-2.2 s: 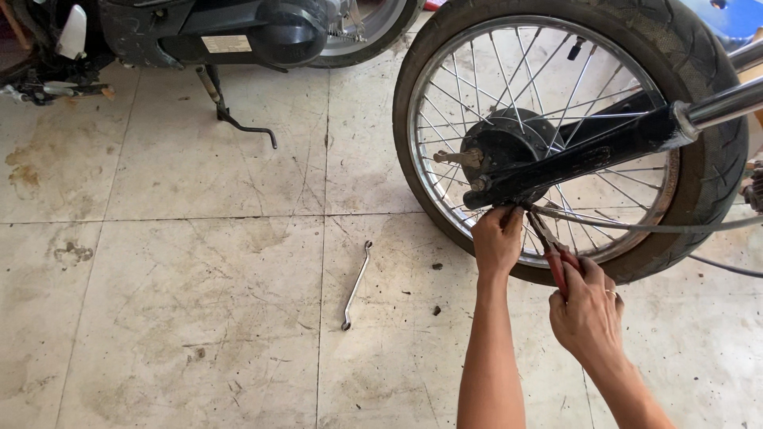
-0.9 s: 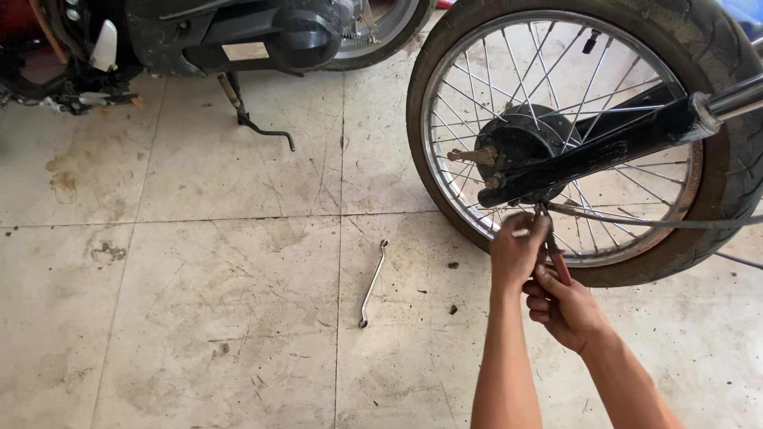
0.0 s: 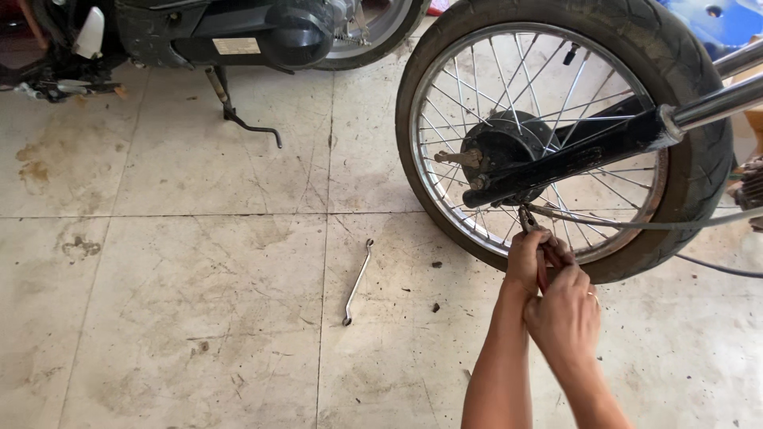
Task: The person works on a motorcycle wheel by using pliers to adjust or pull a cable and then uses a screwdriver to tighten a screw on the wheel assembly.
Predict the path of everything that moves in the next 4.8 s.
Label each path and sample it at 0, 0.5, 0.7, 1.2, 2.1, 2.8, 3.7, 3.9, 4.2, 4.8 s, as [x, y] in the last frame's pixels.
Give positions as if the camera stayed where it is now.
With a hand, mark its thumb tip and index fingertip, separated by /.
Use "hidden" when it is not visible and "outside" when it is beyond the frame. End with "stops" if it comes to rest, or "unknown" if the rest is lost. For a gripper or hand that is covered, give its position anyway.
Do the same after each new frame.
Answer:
red-handled pliers: [538, 250] [549, 249] [532, 241] [538, 249] [535, 252] [527, 241] [528, 239] [539, 263] [650, 376] [518, 247]
left hand: [550, 235]/[553, 245] [567, 247]/[561, 251] [553, 243]/[522, 249] [552, 249]/[523, 227] [547, 135]/[535, 162] [542, 132]/[543, 146] [549, 136]/[545, 160] [553, 146]/[549, 165] [547, 126]/[546, 162] [559, 129]/[543, 142]
right hand: [540, 298]/[571, 267] [538, 281]/[553, 284] [531, 282]/[539, 294] [537, 270]/[530, 283] [531, 275]/[528, 282] [528, 268]/[524, 265] [520, 255]/[522, 266] [532, 289]/[525, 291] [635, 398]/[624, 383] [515, 266]/[511, 254]

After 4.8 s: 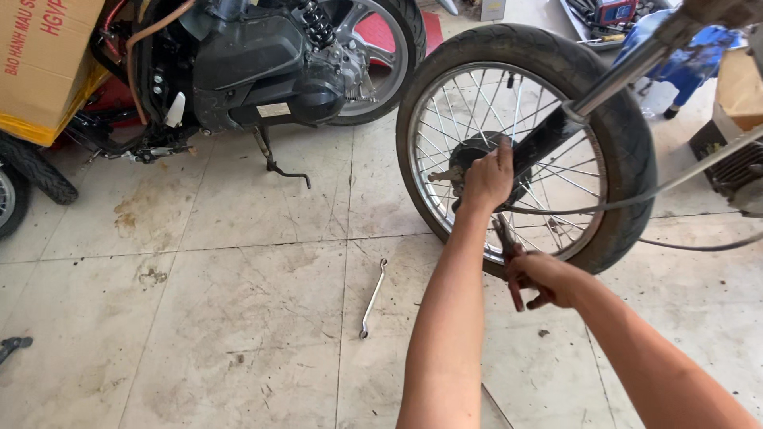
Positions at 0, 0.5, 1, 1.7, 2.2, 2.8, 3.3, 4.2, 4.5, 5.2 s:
red-handled pliers: [513, 256] [520, 246] [515, 244] [512, 256] [724, 423] [547, 306] [545, 279] [559, 257] [556, 248] [547, 212]
left hand: [514, 141]/[514, 157] [511, 139]/[515, 150] [508, 142]/[514, 167] [508, 159]/[505, 175] [498, 138]/[502, 167] [491, 158]/[495, 159] [501, 205]/[506, 210] [499, 209]/[501, 205] [498, 206]/[501, 206] [533, 221]/[534, 225]
right hand: [509, 272]/[510, 265] [517, 251]/[516, 261] [504, 261]/[509, 266] [499, 266]/[500, 264] outside [552, 328]/[542, 327] [547, 299]/[549, 302] [566, 276]/[569, 277] [569, 267]/[559, 268] [559, 226]/[574, 233]

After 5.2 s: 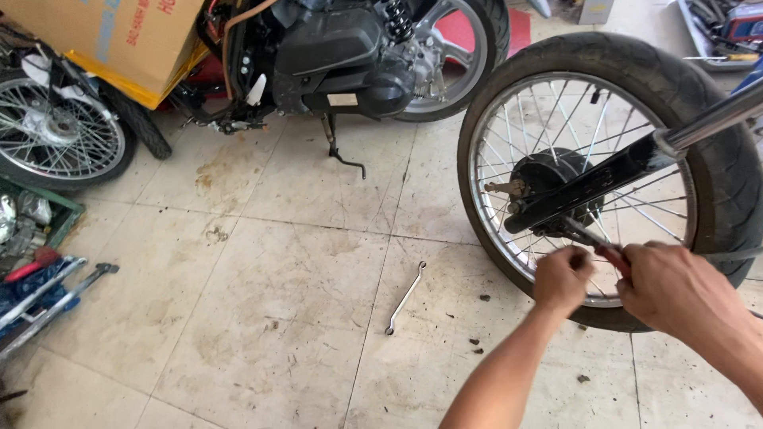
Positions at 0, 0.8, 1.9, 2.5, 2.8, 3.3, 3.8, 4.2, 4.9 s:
red-handled pliers: [609, 251] [578, 267] [577, 261] [592, 262] [586, 266] [607, 260] [613, 263] [630, 266] [686, 290]
grey cable with metal end fitting: [709, 257] [709, 257] [709, 257] [685, 255] [689, 256] [691, 257] [687, 257] [692, 256] [695, 258]
left hand: [592, 257]/[592, 261] [556, 236]/[564, 236] [544, 231]/[558, 233] [564, 228]/[565, 232] [568, 240]/[562, 234] [558, 229]/[561, 234] [594, 245]/[597, 245] [577, 234]/[580, 228] [567, 237]/[573, 230]
right hand: [620, 270]/[638, 281] [595, 309]/[578, 281] [603, 283]/[572, 253] [622, 294]/[591, 256] [620, 295]/[588, 269] [633, 291]/[603, 261] [640, 293]/[612, 260] [661, 301]/[635, 271] [711, 336]/[680, 298]

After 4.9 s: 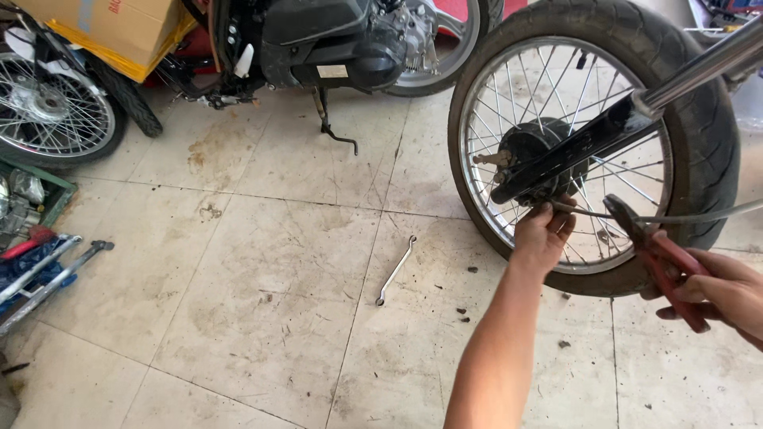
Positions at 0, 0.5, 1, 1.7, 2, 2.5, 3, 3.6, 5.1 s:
red-handled pliers: [658, 251] [639, 256] [650, 266] [657, 278] [651, 273] [619, 252] [560, 231] [593, 208] [568, 195]
left hand: [550, 205]/[556, 199] [555, 199]/[560, 203] [572, 198]/[576, 204] [579, 196]/[579, 201] [566, 202]/[571, 189] [580, 191]/[582, 204] [539, 197]/[540, 201] [547, 192]/[551, 197] [557, 205]/[569, 210]
right hand: [677, 293]/[653, 260] [675, 297]/[661, 273] [687, 310]/[663, 291] [686, 317]/[673, 296] [684, 318]/[665, 294] [657, 304]/[649, 286] [589, 267]/[575, 250] [607, 234]/[619, 234] [589, 219]/[602, 205]

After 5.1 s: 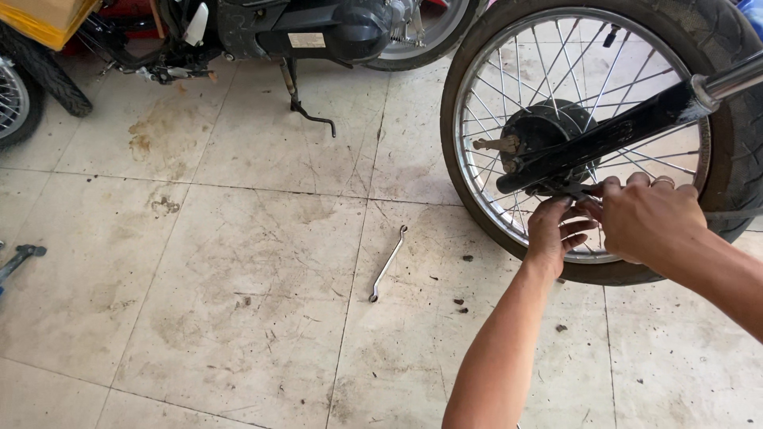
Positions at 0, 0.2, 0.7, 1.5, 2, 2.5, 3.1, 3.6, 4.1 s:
red-handled pliers: [594, 192] [594, 189] [585, 201] [519, 320] [509, 321] [515, 308] [523, 333] [523, 344] [523, 344]
grey cable with metal end fitting: [715, 216] [715, 216] [715, 216] [715, 216] [715, 216] [715, 216] [715, 216] [710, 206] [706, 192]
left hand: [570, 199]/[582, 204] [580, 204]/[585, 203] [508, 166]/[491, 167] [586, 117]/[558, 162] [574, 146]/[558, 160] [548, 169]/[543, 146] [553, 192]/[529, 139] [547, 190]/[529, 143] [543, 183]/[536, 134]
right hand: [610, 215]/[619, 199] [597, 211]/[617, 195] [568, 210]/[601, 223] [511, 362]/[506, 320] [508, 341]/[503, 328] [517, 338]/[513, 317] [537, 360]/[533, 354] [593, 198]/[586, 191] [574, 180]/[572, 182]

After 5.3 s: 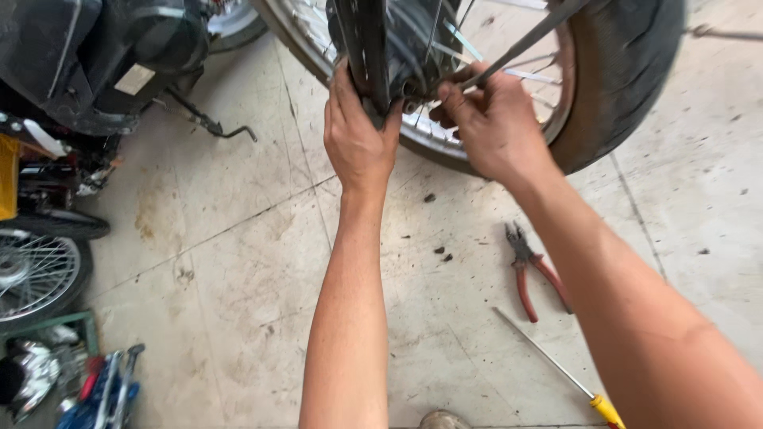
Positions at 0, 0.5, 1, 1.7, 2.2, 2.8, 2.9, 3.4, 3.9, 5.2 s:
yellow-handled screwdriver: [578, 385] [578, 385] [578, 385] [456, 342] [395, 260] [401, 239] [403, 236] [398, 239] [391, 231] [391, 216]
grey cable with metal end fitting: [551, 21] [556, 37] stops
left hand: [403, 95]/[341, 62] [387, 109]/[341, 66] [377, 179]/[357, 142] [401, 327]/[388, 284] [417, 303]/[420, 289] [423, 289]/[422, 273] [424, 290]/[420, 272] [431, 285]/[413, 270] [399, 263]/[405, 259] [375, 248]/[400, 239]
right hand: [447, 95]/[440, 96] [492, 242]/[506, 230] [539, 369]/[532, 343] [454, 335]/[465, 324] [411, 245]/[418, 250] [416, 231]/[419, 229] [422, 226]/[425, 225] [415, 229]/[417, 234] [386, 251]/[400, 252] [379, 229]/[390, 251]

